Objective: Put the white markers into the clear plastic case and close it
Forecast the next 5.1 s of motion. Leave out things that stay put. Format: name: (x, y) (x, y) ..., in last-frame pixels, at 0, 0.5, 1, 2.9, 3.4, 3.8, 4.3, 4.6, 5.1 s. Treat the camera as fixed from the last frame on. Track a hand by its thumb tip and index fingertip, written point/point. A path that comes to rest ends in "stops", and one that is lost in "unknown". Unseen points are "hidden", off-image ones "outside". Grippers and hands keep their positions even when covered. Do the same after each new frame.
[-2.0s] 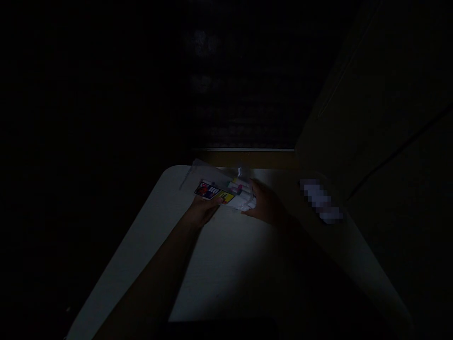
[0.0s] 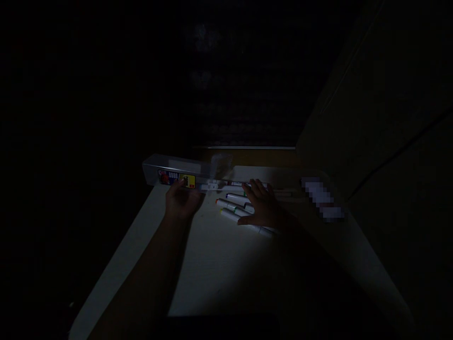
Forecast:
clear plastic case: (181, 174) (180, 174) (182, 174) (180, 181) (181, 182) (181, 182) (177, 181) (166, 182) (158, 182)
white marker with green ends: (246, 222) (214, 297) hidden (258, 250) stops
white marker with orange ends: (238, 209) (241, 219) stops
left hand: (186, 179)/(186, 170) (185, 178)/(186, 171) (187, 177)/(186, 168) (183, 187)/(183, 176) (182, 187)/(182, 179) (181, 187)/(182, 178) (178, 186)/(179, 178) (169, 187)/(170, 180) (161, 188)/(162, 182)
right hand: (237, 226)/(243, 186) (197, 296)/(194, 242) unknown

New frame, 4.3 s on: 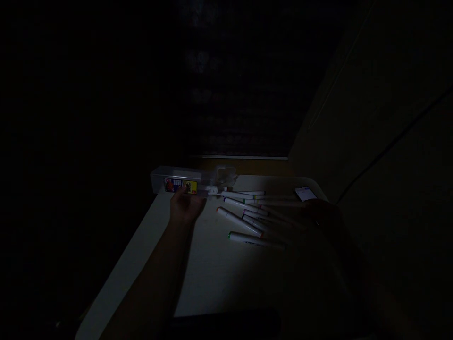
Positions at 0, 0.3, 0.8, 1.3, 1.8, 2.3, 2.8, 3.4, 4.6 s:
clear plastic case: (188, 181) (179, 181) (172, 181) (178, 181) (174, 181) (156, 184) (171, 183) (180, 181) (208, 174)
white marker with purple ends: (246, 193) (246, 193) (246, 193) (259, 194) (260, 195) (262, 195) (262, 195) (262, 195) hidden
left hand: (189, 186)/(189, 179) (181, 186)/(181, 180) (174, 187)/(174, 182) (181, 186)/(181, 182) (175, 190)/(173, 182) (157, 189)/(159, 181) (170, 188)/(170, 177) (176, 187)/(185, 176) (216, 197)/(203, 177)
right hand: (307, 203)/(304, 205) (294, 208)/(294, 209) (250, 242)/(250, 216) (244, 211)/(252, 194) (237, 208)/(241, 192) (230, 208)/(231, 195) (233, 257)/(233, 219) (215, 204)/(226, 176) (244, 189)/(241, 167)

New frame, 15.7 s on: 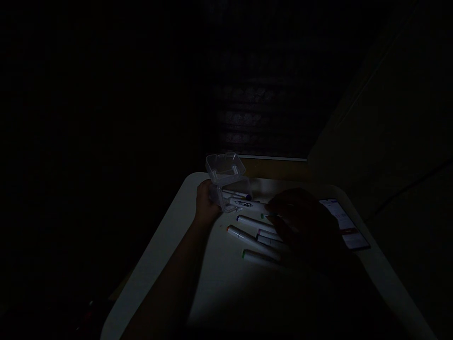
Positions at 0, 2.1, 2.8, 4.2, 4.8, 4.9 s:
white marker with light blue ends: (251, 205) (230, 199) hidden (230, 199) stops
white marker with teal ends: (282, 217) (292, 196) (267, 205) (224, 201) stops
right hand: (273, 217)/(266, 208) (278, 197)/(273, 192) (297, 215)/(295, 207) (262, 213)/(254, 205) (249, 225)/(242, 218) (253, 220)/(244, 211)

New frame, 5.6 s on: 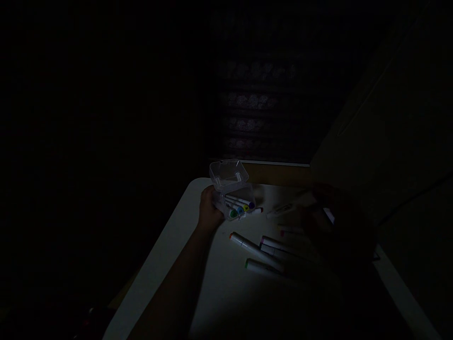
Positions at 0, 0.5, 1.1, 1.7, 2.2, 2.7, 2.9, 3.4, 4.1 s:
white marker with dark blue ends: (290, 205) (259, 203) (240, 200) (238, 199) (238, 200) (238, 199) (238, 199) hidden hidden
white marker with brown ends: hidden hidden hidden hidden (294, 222) (306, 202) (293, 200) (254, 205) (247, 203)
right hand: (303, 207)/(301, 187) (274, 215)/(265, 210) (269, 213)/(258, 208) (272, 219)/(271, 208) (268, 211)/(266, 202) (292, 200)/(286, 198) (315, 201)/(309, 193) (288, 214)/(282, 210) (262, 216)/(253, 213)

